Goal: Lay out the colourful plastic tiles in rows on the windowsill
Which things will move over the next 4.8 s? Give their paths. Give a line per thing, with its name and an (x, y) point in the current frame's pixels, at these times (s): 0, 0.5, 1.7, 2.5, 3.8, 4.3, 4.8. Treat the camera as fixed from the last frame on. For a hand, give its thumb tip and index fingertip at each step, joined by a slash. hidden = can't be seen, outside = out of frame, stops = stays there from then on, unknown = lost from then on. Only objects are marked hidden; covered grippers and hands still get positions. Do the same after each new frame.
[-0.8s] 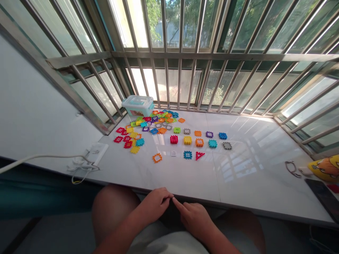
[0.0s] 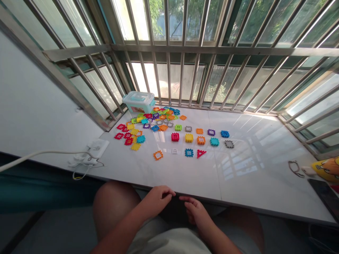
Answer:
orange square tile with white centre: (158, 155) (158, 155) (183, 169) (201, 142) stops
left hand: (171, 196)/(175, 196) (162, 179)/(161, 182) (185, 176)/(186, 166) (164, 179)/(163, 182) stops
right hand: (184, 202)/(179, 199) (193, 198)/(196, 199) (187, 176)/(183, 167) (202, 146)/(199, 141) (201, 143)/(198, 136) (202, 144)/(198, 137) (202, 145)/(199, 139)

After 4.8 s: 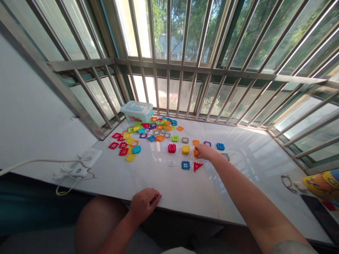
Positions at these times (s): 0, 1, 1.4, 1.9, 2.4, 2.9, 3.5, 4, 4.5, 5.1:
teal solid square tile: (137, 150) (137, 150) (137, 150) (138, 147) (159, 158) (178, 179) (178, 179) (177, 180) (199, 167) (212, 152)
left hand: (158, 195)/(157, 198) (158, 193)/(157, 197) (140, 160)/(139, 160) (139, 151)/(139, 151) (159, 163)/(159, 162) (171, 178)/(173, 179) (144, 173)/(142, 178) (145, 181)/(143, 186) (143, 186)/(141, 194) (143, 187)/(141, 195)
right hand: (198, 157)/(196, 151) (214, 195)/(217, 202) (215, 194)/(218, 202) (215, 193)/(218, 201) (216, 193)/(219, 201) (216, 193)/(219, 201) (205, 186)/(207, 192) (176, 184)/(174, 177) (198, 171)/(196, 163) (212, 155)/(209, 148)

